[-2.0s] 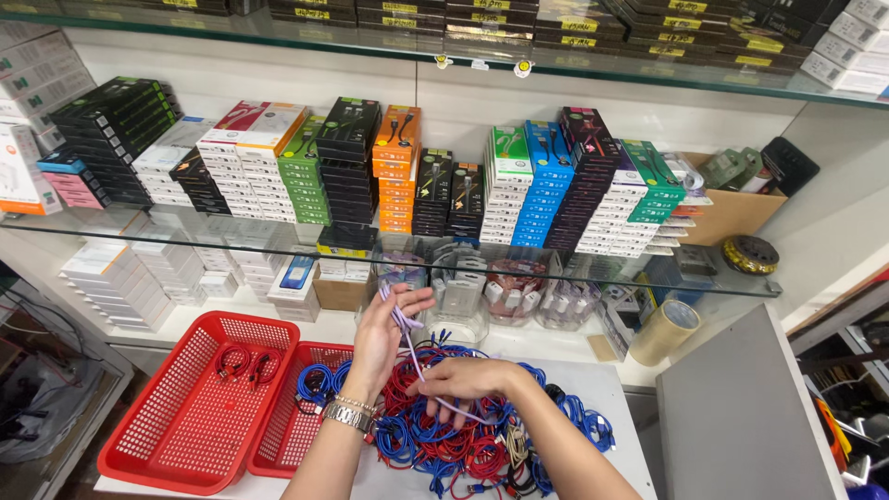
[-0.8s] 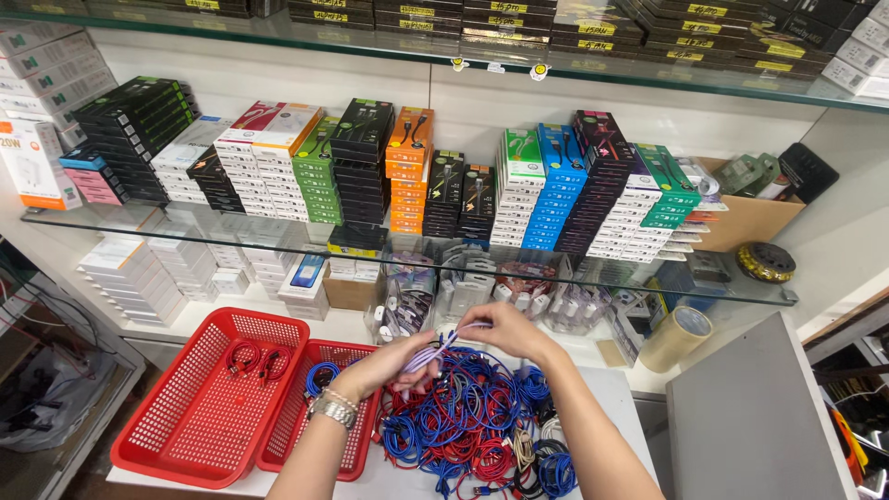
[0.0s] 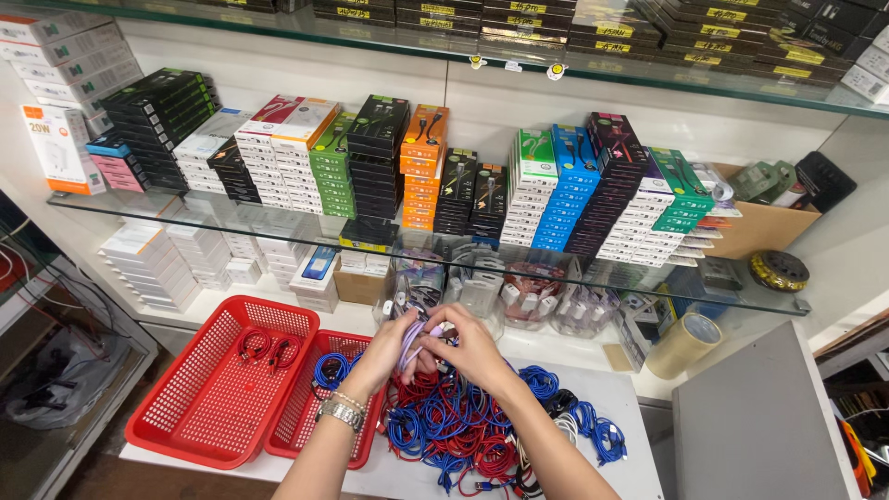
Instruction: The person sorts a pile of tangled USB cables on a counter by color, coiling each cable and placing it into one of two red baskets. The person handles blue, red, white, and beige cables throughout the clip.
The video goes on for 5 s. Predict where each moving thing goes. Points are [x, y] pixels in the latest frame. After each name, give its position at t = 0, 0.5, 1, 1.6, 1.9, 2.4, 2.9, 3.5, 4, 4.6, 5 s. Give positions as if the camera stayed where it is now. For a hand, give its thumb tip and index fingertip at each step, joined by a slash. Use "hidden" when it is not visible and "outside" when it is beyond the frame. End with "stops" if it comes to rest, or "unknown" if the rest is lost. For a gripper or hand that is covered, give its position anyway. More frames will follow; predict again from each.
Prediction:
lavender USB cable: [418, 343] [425, 336] [419, 343] [416, 347] [403, 359] [312, 373] [215, 413] [209, 406] [198, 414] stops
left hand: [409, 313]/[427, 345] [422, 339]/[420, 328] [415, 349]/[408, 338] [406, 346]/[412, 339] [389, 355]/[386, 334] [297, 373]/[298, 367] [188, 413]/[192, 407] [201, 411]/[203, 416] [253, 348]/[261, 346] [419, 362]/[425, 361] [441, 383]/[445, 380]
right hand: [427, 341]/[432, 330] [435, 324]/[441, 322] [429, 339]/[431, 333] [440, 339]/[425, 330] [422, 339]/[416, 340] [329, 361]/[321, 353] [244, 403]/[237, 398] [222, 403]/[229, 391] [267, 345]/[270, 339] [431, 360]/[430, 351] [457, 428]/[468, 403]

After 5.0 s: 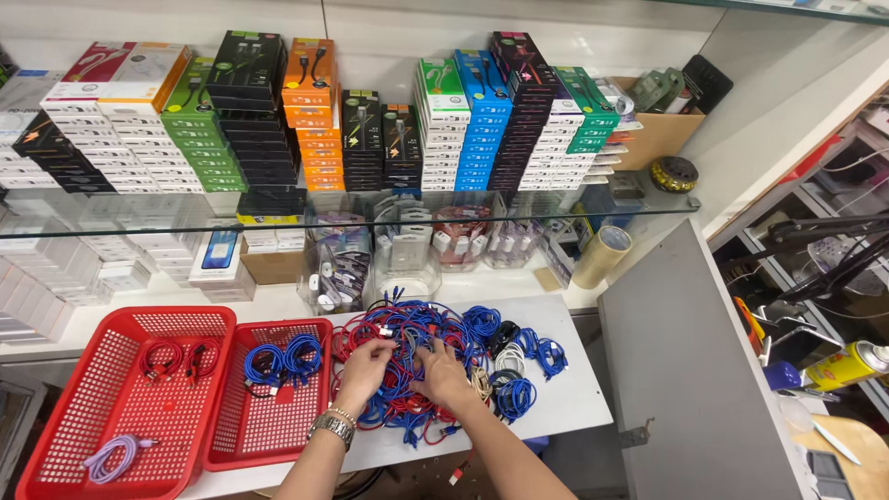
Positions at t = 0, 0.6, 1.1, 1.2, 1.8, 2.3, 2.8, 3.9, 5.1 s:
blue USB cable: hidden hidden [480, 322] [483, 320] [468, 294] [434, 299] [399, 310] [426, 310] [402, 294]
left hand: [388, 351]/[392, 346] [399, 331]/[398, 332] [420, 322]/[420, 322] [419, 324]/[419, 324] [370, 314]/[371, 303] [358, 321]/[358, 305] [353, 313]/[356, 312] [353, 292]/[381, 298] [370, 299]/[377, 312]
right hand: [413, 389]/[419, 363] [485, 308]/[481, 305] [487, 330]/[487, 321] [490, 316]/[493, 314] [521, 271]/[518, 286] [489, 294]/[487, 278] [441, 312]/[437, 318] [478, 316]/[483, 327] [432, 276]/[420, 280]

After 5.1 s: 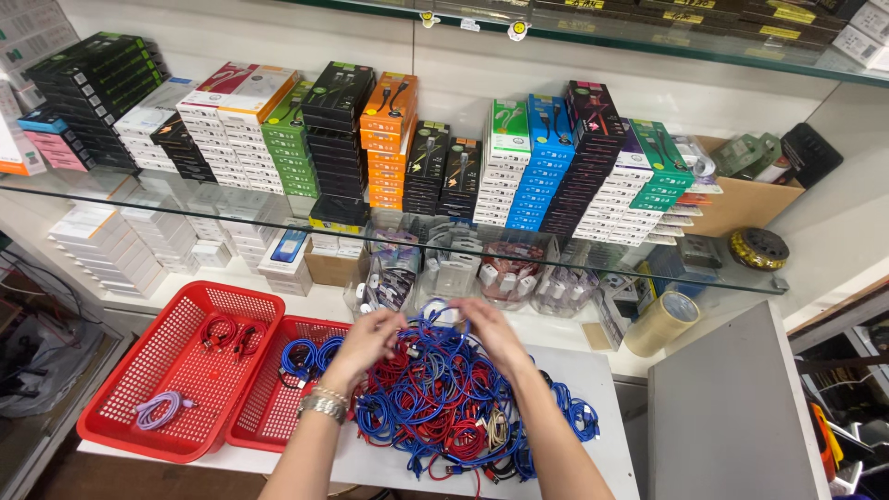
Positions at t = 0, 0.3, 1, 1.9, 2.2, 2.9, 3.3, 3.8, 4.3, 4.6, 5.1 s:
blue USB cable: [431, 317] [443, 314] [455, 298] [452, 319] [448, 342] [448, 327] [442, 319] [476, 332] [453, 317] [416, 348] [415, 303]
left hand: [399, 315]/[403, 329] [437, 320]/[436, 342] [415, 317]/[421, 333] [392, 321]/[403, 322] [456, 357]/[462, 367] [304, 310]/[313, 311] [417, 307]/[421, 313] [389, 342]/[404, 351] [414, 341]/[424, 353] [421, 336]/[431, 347] [396, 291]/[417, 289]
right hand: [463, 305]/[451, 307] [452, 316]/[449, 300] [501, 308]/[492, 316] [517, 320]/[507, 322] [452, 322]/[451, 320] [567, 347]/[562, 333] [468, 336]/[463, 323] [544, 322]/[548, 317] [487, 308]/[479, 297] [446, 329]/[443, 328] [462, 316]/[460, 318]

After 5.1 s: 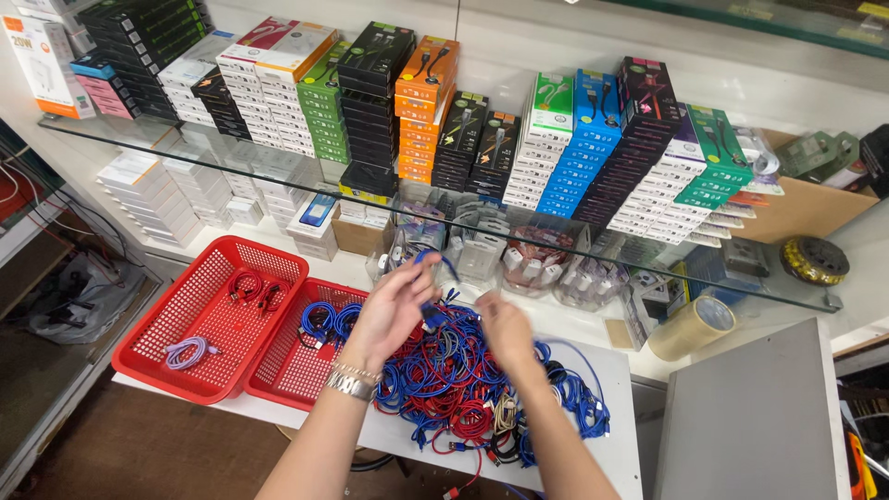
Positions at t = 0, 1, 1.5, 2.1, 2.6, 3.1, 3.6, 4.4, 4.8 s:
blue USB cable: [435, 282] [414, 302] [451, 323] [415, 305] [374, 313] [395, 335] [398, 291] [370, 280] [404, 367]
left hand: [416, 268]/[438, 268] [415, 282]/[431, 281] [429, 303]/[443, 315] [393, 319]/[383, 313] [352, 295]/[362, 311] [389, 337]/[371, 345] [363, 281]/[361, 298] [355, 269]/[359, 255] [409, 345]/[411, 378]
right hand: [482, 300]/[478, 302] [429, 360]/[419, 372] [469, 316]/[458, 314] [504, 287]/[507, 284] [489, 318]/[495, 316] [469, 329]/[468, 327] [477, 336]/[454, 317] [461, 353]/[456, 349] [499, 273]/[489, 270]

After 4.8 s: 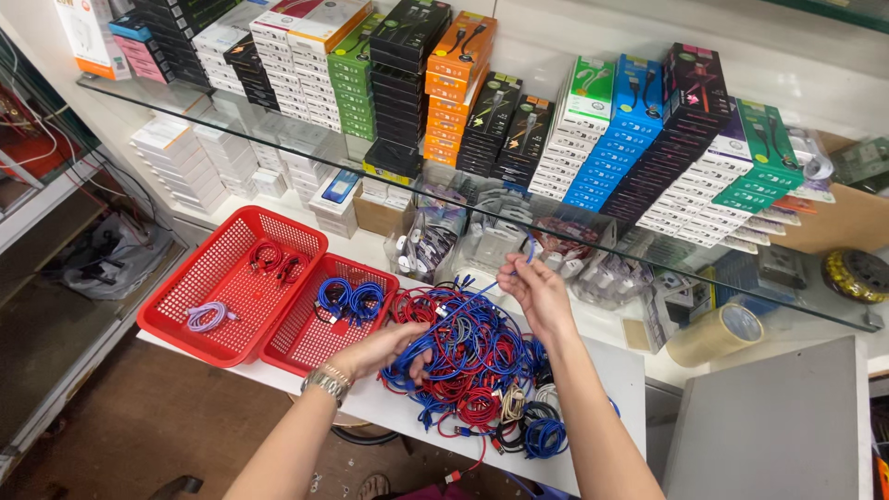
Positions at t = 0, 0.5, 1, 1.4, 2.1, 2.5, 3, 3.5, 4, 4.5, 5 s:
blue USB cable: [417, 347] [398, 273] [437, 320] [441, 319] [467, 301] [469, 297] [460, 305] [426, 294] [362, 282] [350, 283] [345, 284]
left hand: [424, 326]/[423, 359] [399, 263]/[408, 260] [438, 307]/[429, 327] [446, 299]/[454, 305] [466, 291]/[455, 293] [463, 291]/[456, 288] [457, 299]/[448, 296] [413, 301]/[408, 289] [345, 291]/[343, 284] [330, 287]/[327, 280] [327, 291]/[327, 284]
right hand: [521, 263]/[511, 259] [448, 328]/[445, 324] [472, 306]/[467, 300] [464, 303]/[466, 298] [485, 307]/[480, 294] [486, 292]/[479, 288] [458, 313]/[454, 315] [435, 294]/[431, 284] [368, 278]/[365, 272] [355, 278]/[362, 266] [351, 276]/[355, 269]

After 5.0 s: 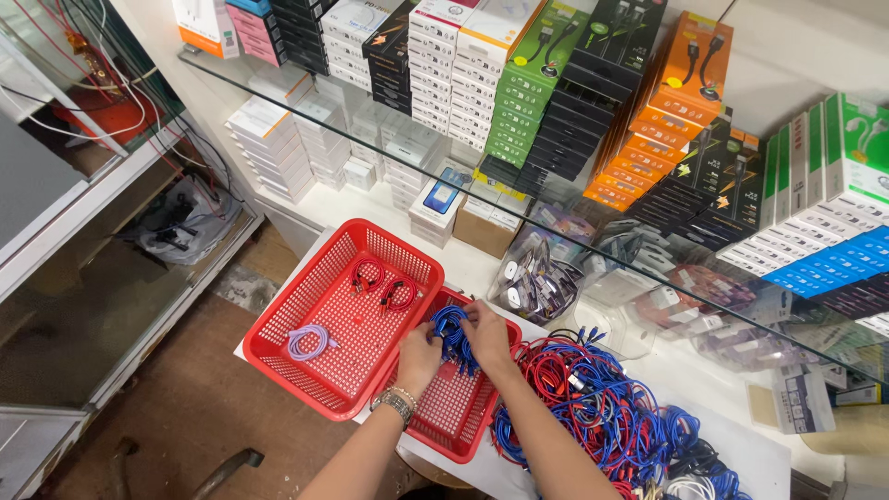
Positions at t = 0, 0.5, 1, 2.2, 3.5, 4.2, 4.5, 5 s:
blue USB cable: hidden hidden hidden [728, 420] [620, 479] [665, 485] [669, 436] [663, 392]
left hand: [434, 337]/[431, 325] [458, 334]/[453, 311] [600, 394]/[605, 394] [651, 438]/[647, 406] [579, 448]/[576, 430] [686, 409]/[704, 414] [706, 447]/[726, 452] [565, 383]/[587, 395]
right hand: [462, 322]/[466, 313] [474, 323]/[475, 309] [644, 402]/[644, 396] [769, 432]/[761, 429] [700, 427]/[683, 428] outside [654, 424]/[654, 402] [698, 405]/[682, 398]

